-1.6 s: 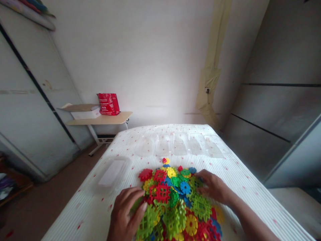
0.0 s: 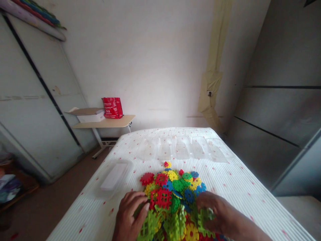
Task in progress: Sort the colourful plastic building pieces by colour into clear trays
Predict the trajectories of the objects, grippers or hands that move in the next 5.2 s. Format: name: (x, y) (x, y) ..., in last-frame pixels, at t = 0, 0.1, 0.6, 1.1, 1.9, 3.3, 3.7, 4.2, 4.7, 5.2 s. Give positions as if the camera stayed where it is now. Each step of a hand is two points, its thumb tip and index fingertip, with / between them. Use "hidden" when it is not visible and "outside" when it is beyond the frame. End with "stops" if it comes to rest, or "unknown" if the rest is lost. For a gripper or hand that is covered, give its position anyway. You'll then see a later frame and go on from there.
lime green lattice piece: (205, 220) (205, 219) (203, 219) (205, 212) (210, 185) (212, 178) (212, 179) (212, 180) (223, 162) (217, 150)
right hand: (210, 226)/(198, 212) (210, 226)/(198, 213) (208, 227)/(197, 212) (206, 211)/(205, 203) (210, 179)/(212, 181) (211, 180)/(210, 174) (210, 179)/(213, 181) (210, 179)/(211, 179) (222, 164)/(223, 164) (217, 147)/(217, 147)

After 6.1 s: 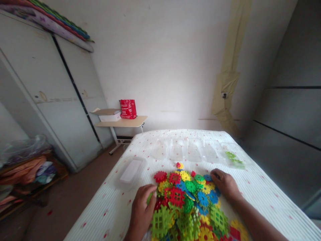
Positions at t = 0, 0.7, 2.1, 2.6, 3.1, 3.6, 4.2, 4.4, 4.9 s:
red lattice piece: (160, 177) (161, 176) (158, 170) (163, 175) (167, 180) (168, 181) (168, 181) (169, 180) (176, 185)
left hand: (154, 193)/(157, 188) (156, 183)/(161, 173) (153, 175)/(154, 166) (160, 180)/(159, 171) (164, 185)/(164, 174) (164, 186)/(165, 175) (164, 186)/(165, 175) (165, 185)/(165, 174) (170, 190)/(167, 172)
right hand: (211, 175)/(211, 178) (212, 174)/(211, 178) (212, 174)/(211, 178) (212, 174)/(211, 177) (212, 174)/(211, 178) (212, 175)/(211, 178) (212, 174)/(211, 177) (209, 172)/(208, 174) (181, 187)/(179, 184)

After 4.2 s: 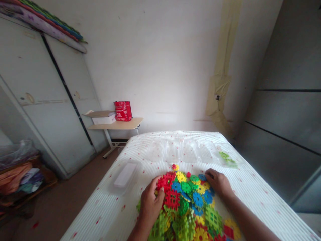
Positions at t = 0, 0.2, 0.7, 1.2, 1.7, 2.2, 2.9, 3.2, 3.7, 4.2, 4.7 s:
red lattice piece: (164, 183) (164, 182) (171, 186) (202, 155) (205, 154) (208, 156) stops
yellow gear disc: hidden hidden hidden hidden (161, 182) (161, 182) (162, 182) (161, 183) (155, 151) (157, 154) (157, 154)
left hand: (160, 189)/(161, 177) (160, 188)/(161, 176) (165, 193)/(163, 174) (158, 186)/(161, 178) (155, 184)/(157, 180) (149, 184)/(152, 180) (158, 187)/(160, 180) (157, 185)/(158, 186) (158, 150)/(155, 147) (150, 177)/(152, 175) (149, 187)/(152, 187)
right hand: (207, 175)/(206, 177) (204, 173)/(203, 175) (177, 189)/(174, 186) (206, 156)/(205, 158) (210, 150)/(209, 148) (206, 167)/(205, 169) (206, 178)/(205, 181) (207, 178)/(205, 180) (207, 178)/(205, 180) (206, 175)/(204, 176) (194, 179)/(194, 177)

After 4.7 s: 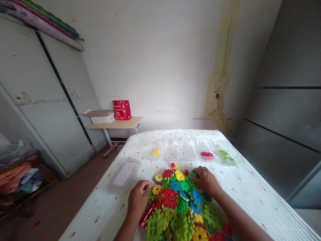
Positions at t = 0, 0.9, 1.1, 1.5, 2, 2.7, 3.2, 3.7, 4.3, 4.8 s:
green gear disc: (193, 176) (196, 174) (193, 175) (194, 175) (197, 175) (186, 153) stops
left hand: (148, 186)/(151, 185) (148, 186)/(151, 185) (148, 185)/(151, 185) (148, 185)/(151, 185) (148, 186)/(151, 185) (148, 186)/(151, 185) (156, 184)/(153, 176) (156, 182)/(156, 177) (158, 181)/(156, 179) (153, 179)/(155, 176)
right hand: (193, 177)/(193, 175) (197, 174)/(194, 173) (196, 175)/(193, 173) (195, 176)/(193, 173) (198, 177)/(195, 174) (193, 149)/(192, 147) (208, 171)/(206, 172) stops

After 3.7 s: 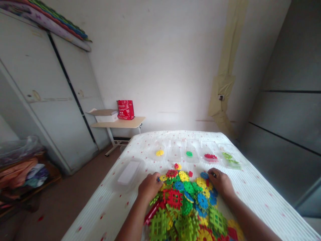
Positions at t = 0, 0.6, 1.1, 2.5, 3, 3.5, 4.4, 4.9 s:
left hand: (160, 182)/(160, 177) (161, 180)/(160, 179) (156, 178)/(158, 176) (175, 190)/(181, 183) (174, 189)/(177, 185) (175, 189)/(182, 182) (174, 185)/(180, 183) (174, 187)/(181, 184)

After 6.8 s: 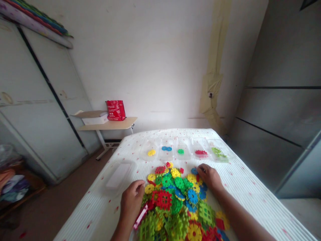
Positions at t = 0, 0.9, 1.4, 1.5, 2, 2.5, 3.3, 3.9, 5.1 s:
blue gear disc: (195, 171) (200, 167) (202, 172) (202, 173) (204, 178) (175, 147) (169, 152) stops
blue gear disc: (203, 188) (203, 188) (204, 191) (203, 192) (205, 184) (174, 150) (164, 151) stops
small red square piece: (160, 170) (160, 170) (160, 170) (160, 170) (160, 170) (160, 170) (160, 170) (158, 173) (163, 164)
right hand: (198, 168)/(198, 172) (201, 168)/(203, 167) (211, 198)/(203, 191) (210, 199)/(202, 192) (205, 182)/(207, 180) (176, 150)/(176, 148) (170, 168)/(168, 166) (159, 176)/(161, 174) (166, 167)/(165, 164)

